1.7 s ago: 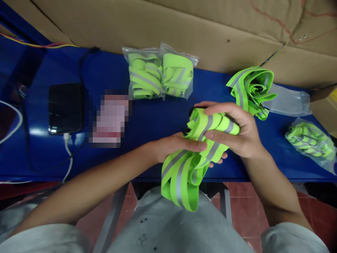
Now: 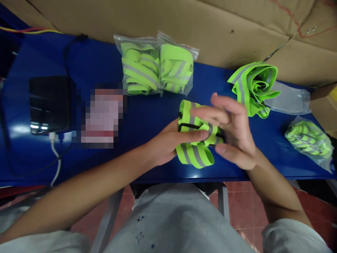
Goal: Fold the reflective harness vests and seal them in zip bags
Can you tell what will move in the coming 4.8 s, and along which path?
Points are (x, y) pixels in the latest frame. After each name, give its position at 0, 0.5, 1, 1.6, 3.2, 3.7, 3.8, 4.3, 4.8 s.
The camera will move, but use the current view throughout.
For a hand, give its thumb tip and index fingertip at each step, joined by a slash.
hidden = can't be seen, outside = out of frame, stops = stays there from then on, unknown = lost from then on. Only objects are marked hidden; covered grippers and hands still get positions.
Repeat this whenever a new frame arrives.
neon green reflective harness vest: (196, 134) (199, 129) (190, 114) (198, 120) (192, 116) (197, 121) (197, 121) (216, 151) (203, 141)
clear plastic zip bag: (290, 99) (290, 99) (290, 99) (290, 99) (293, 97) (294, 98) (294, 98) (304, 25) (198, 90)
left hand: (213, 135)/(211, 128) (207, 141)/(201, 118) (194, 108)/(193, 110) (205, 122)/(198, 100) (208, 124)/(196, 106) (210, 131)/(202, 112) (210, 131)/(203, 113) (216, 176)/(216, 135) (209, 157)/(210, 132)
right hand: (211, 148)/(215, 95) (199, 134)/(195, 109) (200, 132)/(189, 122) (207, 143)/(215, 104) (271, 92)/(276, 95) (259, 109)/(268, 107) (262, 109)/(271, 108) (272, 97)/(276, 95) (213, 127)/(209, 124)

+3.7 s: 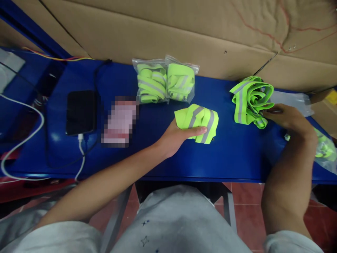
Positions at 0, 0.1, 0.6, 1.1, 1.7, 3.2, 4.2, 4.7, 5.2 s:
neon green reflective harness vest: (198, 123) (198, 123) (214, 146) (204, 140) (205, 135) (194, 116) (209, 117) (211, 115) (210, 119)
clear plastic zip bag: (290, 103) (291, 103) (279, 46) (197, 97) (198, 91) (183, 80) (183, 89) (166, 65) (176, 74)
left hand: (209, 130)/(202, 115) (209, 131)/(203, 116) (214, 167)/(213, 133) (209, 153)/(210, 133) (210, 148)/(209, 116) (207, 122)/(203, 107) (208, 126)/(214, 110) (194, 111)/(194, 92) (206, 119)/(204, 104)
right hand: (258, 114)/(266, 112) (261, 114)/(269, 113) (260, 102)/(264, 100) (211, 128)/(207, 125) (218, 127)/(202, 118) (208, 125)/(208, 106) (204, 117)/(211, 112) (206, 115)/(213, 109) (206, 120)/(212, 112)

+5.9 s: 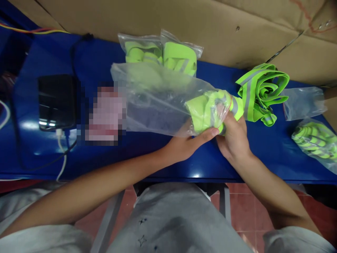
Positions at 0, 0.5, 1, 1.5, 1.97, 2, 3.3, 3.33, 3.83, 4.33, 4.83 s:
neon green reflective harness vest: (213, 111) (203, 108) (195, 110) (198, 107) (212, 93) (213, 91) (213, 91) (214, 89) (211, 91) (191, 98) (179, 104)
clear plastic zip bag: (168, 100) (154, 65) (160, 55) (164, 73) (176, 58) (178, 56) (184, 68) (184, 66) (183, 81) (162, 85) (185, 109)
left hand: (222, 129)/(223, 115) (214, 122)/(214, 113) (200, 103)/(201, 95) (206, 111)/(209, 105) (197, 96)/(206, 95) (198, 97)/(204, 93) (197, 109)/(187, 115) (198, 110)/(188, 116) (209, 119)/(203, 112) (202, 101)/(206, 108) (209, 114)/(216, 118)
right hand: (218, 104)/(218, 96) (211, 116)/(204, 115) (205, 119)/(197, 118) (201, 122)/(197, 112) (210, 109)/(207, 108) (211, 108)/(208, 108) (213, 104)/(211, 104) (214, 104)/(212, 105) (214, 105)/(213, 105) (204, 120)/(200, 129) (203, 122)/(206, 134)

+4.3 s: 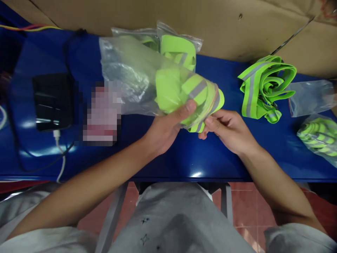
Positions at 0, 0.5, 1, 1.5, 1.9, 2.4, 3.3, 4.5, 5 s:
neon green reflective harness vest: (190, 97) (177, 103) (177, 115) (197, 136) (185, 154) (185, 148) (167, 147) (172, 142) (177, 143)
clear plastic zip bag: (158, 83) (184, 108) (185, 119) (206, 137) (188, 147) (186, 142) (169, 141) (175, 135) (178, 136)
left hand: (201, 100)/(205, 107) (209, 113)/(216, 117) (224, 151)/(231, 147) (207, 154)/(212, 111) (195, 148)/(202, 134) (192, 124)/(194, 121) (168, 90)/(177, 106) (176, 101)/(179, 111) (177, 105)/(184, 113)
right hand: (203, 120)/(200, 129) (203, 122)/(206, 134) (193, 147)/(188, 127) (212, 168)/(205, 138) (223, 123)/(221, 128) (214, 124)/(215, 123) (203, 136)/(201, 134) (210, 125)/(212, 129) (208, 123)/(211, 127)

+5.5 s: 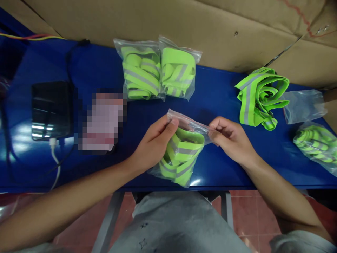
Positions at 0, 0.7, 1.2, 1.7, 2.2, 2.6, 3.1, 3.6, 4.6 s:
neon green reflective harness vest: (180, 155) (176, 153) (181, 156) (184, 159) (187, 164) (189, 168) (189, 169) (186, 168) (185, 169)
clear plastic zip bag: (181, 148) (177, 147) (183, 149) (186, 153) (189, 159) (190, 162) (191, 163) (187, 164) (186, 166)
left hand: (184, 118)/(189, 126) (177, 114)/(182, 120) (182, 118)/(187, 125) (187, 124)/(192, 130) (191, 129)/(198, 131) (195, 135)/(202, 131) (193, 134)/(198, 129) (193, 133)/(196, 139) (199, 141)/(196, 143)
right hand: (207, 131)/(212, 137) (207, 131)/(211, 135) (206, 131)/(211, 136) (203, 137)/(206, 140) (203, 137)/(205, 140) (201, 142)/(204, 143) (198, 141)/(200, 142) (197, 144)/(203, 145) (196, 146)/(200, 147)

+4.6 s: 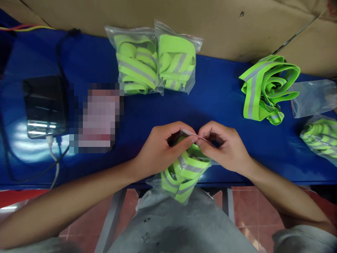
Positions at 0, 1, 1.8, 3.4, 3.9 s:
neon green reflective harness vest: (184, 169) (189, 152) (221, 84) (221, 68) (221, 68)
clear plastic zip bag: (184, 165) (188, 148) (221, 82) (227, 65) (227, 65)
neon green reflective harness vest: (269, 88) (269, 88) (269, 88) (288, 126) (226, 108)
left hand: (199, 137)/(197, 139) (196, 152)/(188, 101) (189, 132)/(182, 88) (201, 164)/(202, 114) (195, 146)/(194, 123)
right hand: (196, 142)/(200, 144) (217, 125)/(218, 126) (221, 111)/(211, 103) unknown

